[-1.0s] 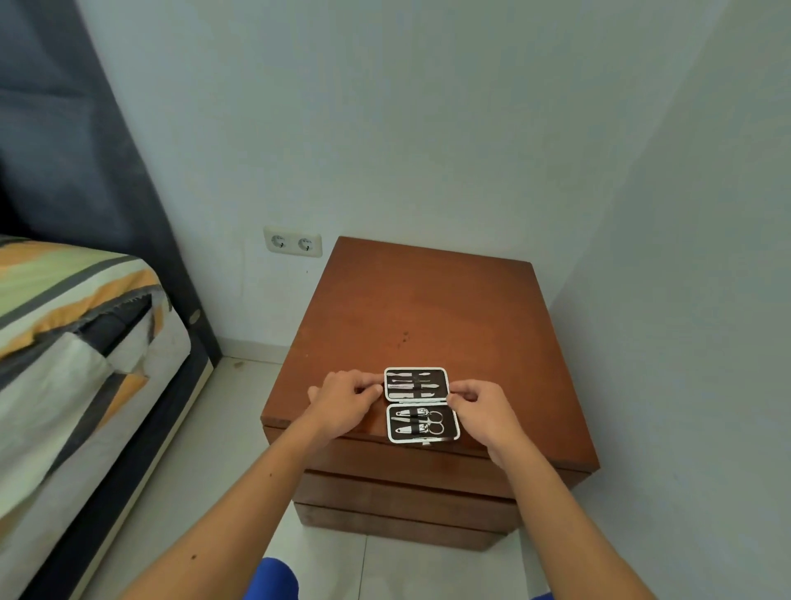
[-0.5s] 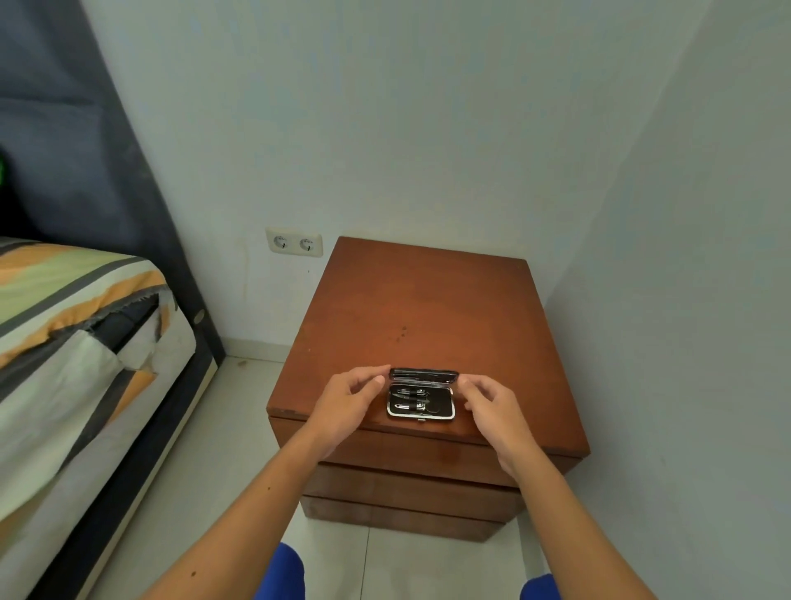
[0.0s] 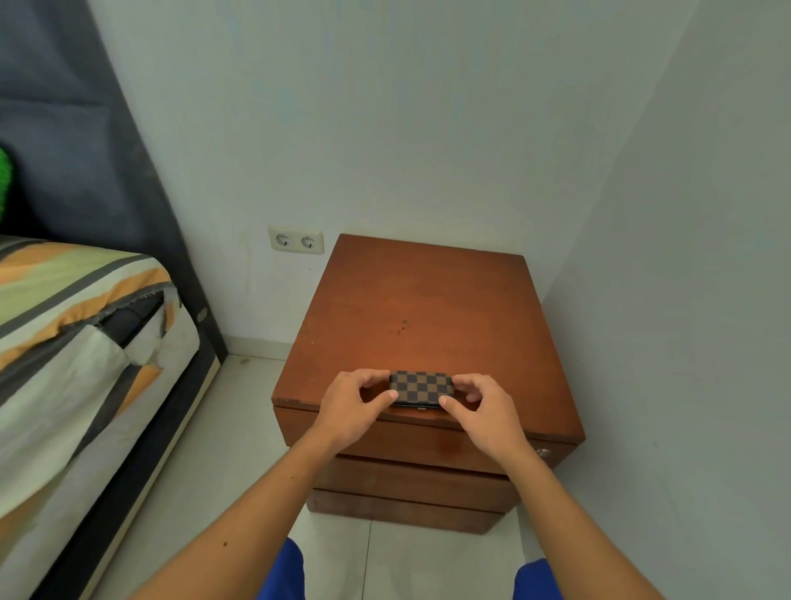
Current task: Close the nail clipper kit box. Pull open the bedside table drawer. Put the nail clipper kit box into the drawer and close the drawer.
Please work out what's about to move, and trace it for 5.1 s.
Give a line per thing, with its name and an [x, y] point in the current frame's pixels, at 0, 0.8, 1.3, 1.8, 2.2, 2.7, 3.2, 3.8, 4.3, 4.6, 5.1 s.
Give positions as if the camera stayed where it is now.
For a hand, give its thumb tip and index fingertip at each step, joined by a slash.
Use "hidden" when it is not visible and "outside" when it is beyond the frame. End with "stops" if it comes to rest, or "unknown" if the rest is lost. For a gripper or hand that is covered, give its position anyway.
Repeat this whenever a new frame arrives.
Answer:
brown checkered nail clipper kit box: [421, 388] [418, 391] [421, 389] [421, 389] [421, 389] [421, 389] [421, 389] [421, 389] [421, 389] [417, 394] [410, 500]
wooden bedside table drawer: [420, 440] [420, 440] [420, 440] [422, 454] [420, 491] [413, 549] [406, 597] stops
left hand: [393, 391]/[388, 370] [402, 387]/[404, 377] [302, 393]/[278, 372] [301, 424]/[288, 406] [291, 466]/[263, 442] [278, 541]/[229, 505] [259, 596]/[208, 558] [358, 468]/[335, 429] [385, 370]/[377, 338] stops
right hand: [443, 397]/[452, 380] [437, 397]/[437, 391] [549, 430]/[578, 418] [541, 459]/[572, 442] [553, 502]/[591, 484] [570, 585]/[609, 554] outside [509, 507]/[530, 460] [430, 422]/[442, 364] [421, 422]/[429, 375] [412, 534]/[415, 476]

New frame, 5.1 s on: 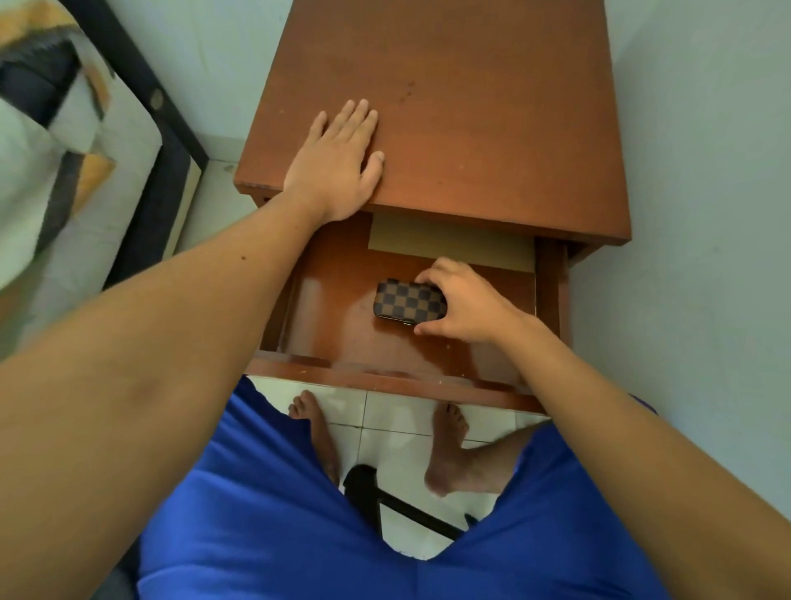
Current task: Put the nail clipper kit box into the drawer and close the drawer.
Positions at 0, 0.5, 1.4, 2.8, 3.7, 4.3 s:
wooden bedside table drawer: [402, 384] [402, 384] [402, 384] [415, 250] [419, 245] [419, 245]
right hand: [412, 332]/[418, 279] [408, 330]/[415, 274] [420, 404]/[453, 262] [440, 234]/[481, 188] [461, 168]/[493, 132] [462, 230]/[486, 172]

